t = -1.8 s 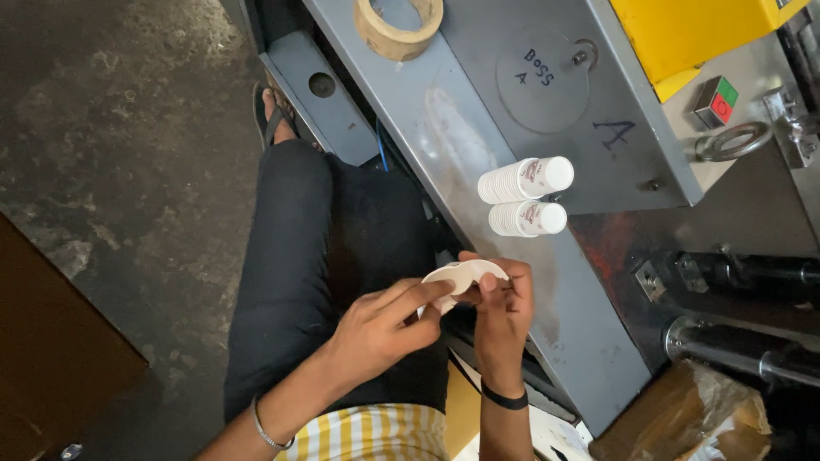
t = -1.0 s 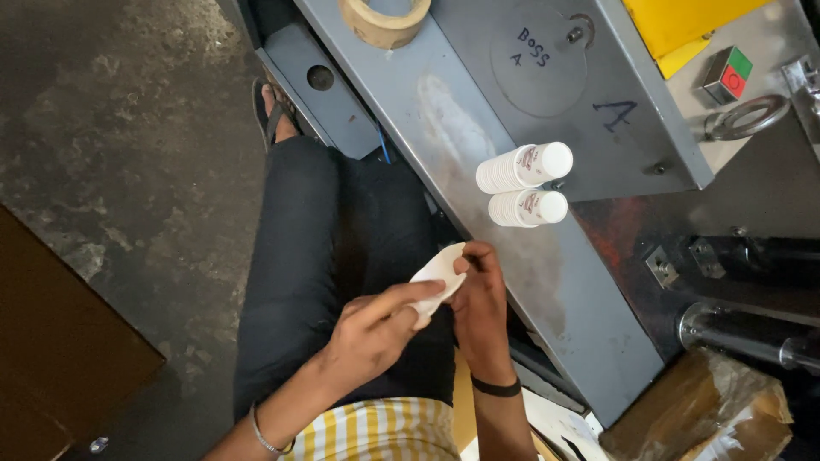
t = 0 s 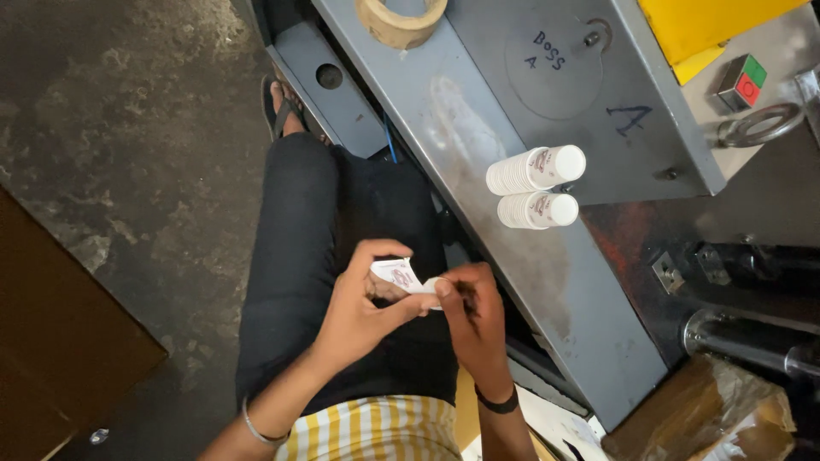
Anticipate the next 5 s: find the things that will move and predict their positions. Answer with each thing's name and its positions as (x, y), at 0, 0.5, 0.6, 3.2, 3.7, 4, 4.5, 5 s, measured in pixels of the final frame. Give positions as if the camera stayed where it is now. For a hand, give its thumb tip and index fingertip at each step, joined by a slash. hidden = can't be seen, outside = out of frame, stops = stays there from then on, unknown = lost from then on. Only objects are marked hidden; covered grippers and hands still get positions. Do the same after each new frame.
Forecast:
torn white paper cup: (406, 279) (424, 288) (427, 287) hidden hidden hidden hidden hidden
stack of white paper cups: hidden hidden hidden hidden outside outside (610, 300) (596, 271)
left hand: (424, 299)/(404, 261) (434, 301)/(415, 289) (434, 298)/(415, 286) (522, 203)/(542, 177) (416, 162)/(417, 153) (406, 163)/(415, 153) (409, 173)/(417, 159) (410, 172)/(418, 154)
right hand: (442, 285)/(446, 281) (451, 282)/(458, 278) (454, 278)/(462, 276) outside outside unknown

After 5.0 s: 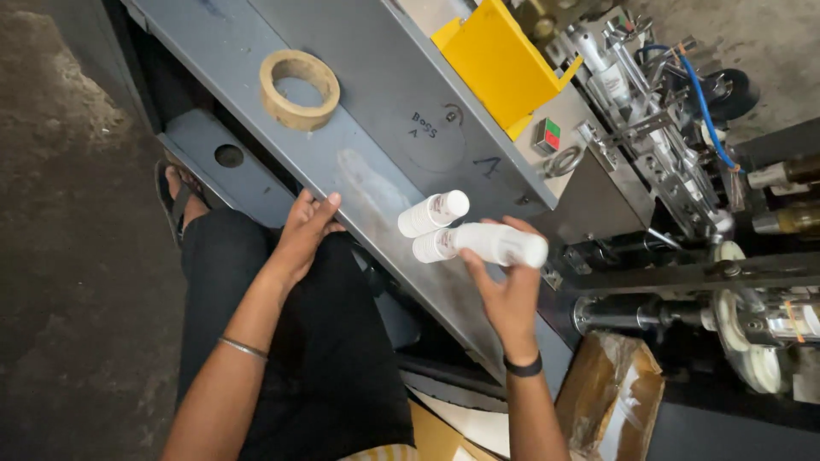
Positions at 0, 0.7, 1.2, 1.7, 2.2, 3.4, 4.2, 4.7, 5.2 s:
stack of white paper cups: (437, 246) (437, 246) (437, 246) (437, 246) (437, 246) (437, 246) (460, 257) (457, 366) (405, 386)
stack of white paper cups: (500, 245) (500, 224) (516, 252) (525, 258) stops
clear plastic sleeve: hidden hidden hidden (632, 412) (651, 404) (397, 309) (465, 262) (467, 367) (411, 382)
left hand: (337, 197)/(341, 183) (333, 196)/(337, 185) (341, 198)/(344, 184) (341, 191)/(343, 189) (328, 228)/(307, 226) (369, 333)/(368, 325) (441, 298)/(460, 275) (408, 351)/(402, 340) (407, 361)/(407, 344)
right hand: (471, 253)/(507, 225) (465, 239)/(507, 202) (496, 260)/(521, 246) (645, 404)/(646, 402) (648, 411)/(665, 406) (418, 364)/(414, 372) (485, 271)/(487, 260) (374, 388)/(383, 374) (469, 361)/(456, 334)

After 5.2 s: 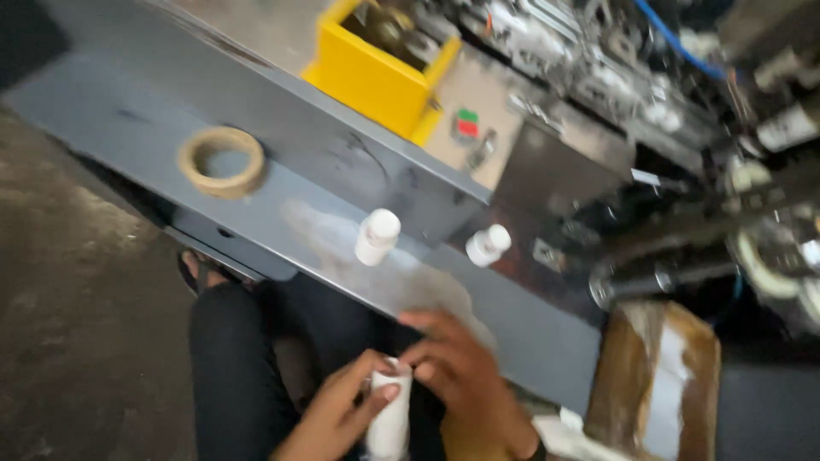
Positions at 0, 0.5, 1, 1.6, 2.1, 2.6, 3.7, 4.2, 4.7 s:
stack of white paper cups: (388, 412) outside hidden hidden hidden hidden hidden hidden hidden
stack of white paper cups: (487, 245) (487, 245) (487, 245) (487, 245) (487, 245) (469, 269) (442, 263) (452, 239) (434, 233)
clear plastic sleeve: (388, 407) outside hidden hidden hidden hidden hidden hidden hidden
short stack of white paper cups: hidden hidden outside (565, 219) (521, 224) hidden hidden hidden hidden
left hand: (386, 386)/(385, 369) (425, 379)/(417, 371) (345, 348)/(341, 340) (345, 367)/(335, 350) (341, 372)/(333, 349) (341, 375)/(336, 349) (311, 389)/(298, 373) unknown
right hand: (423, 373)/(417, 348) outside outside (547, 240)/(574, 207) (508, 230)/(528, 215) (451, 277)/(479, 249) (422, 289)/(467, 242) (416, 255)/(447, 224) (318, 285)/(336, 298)

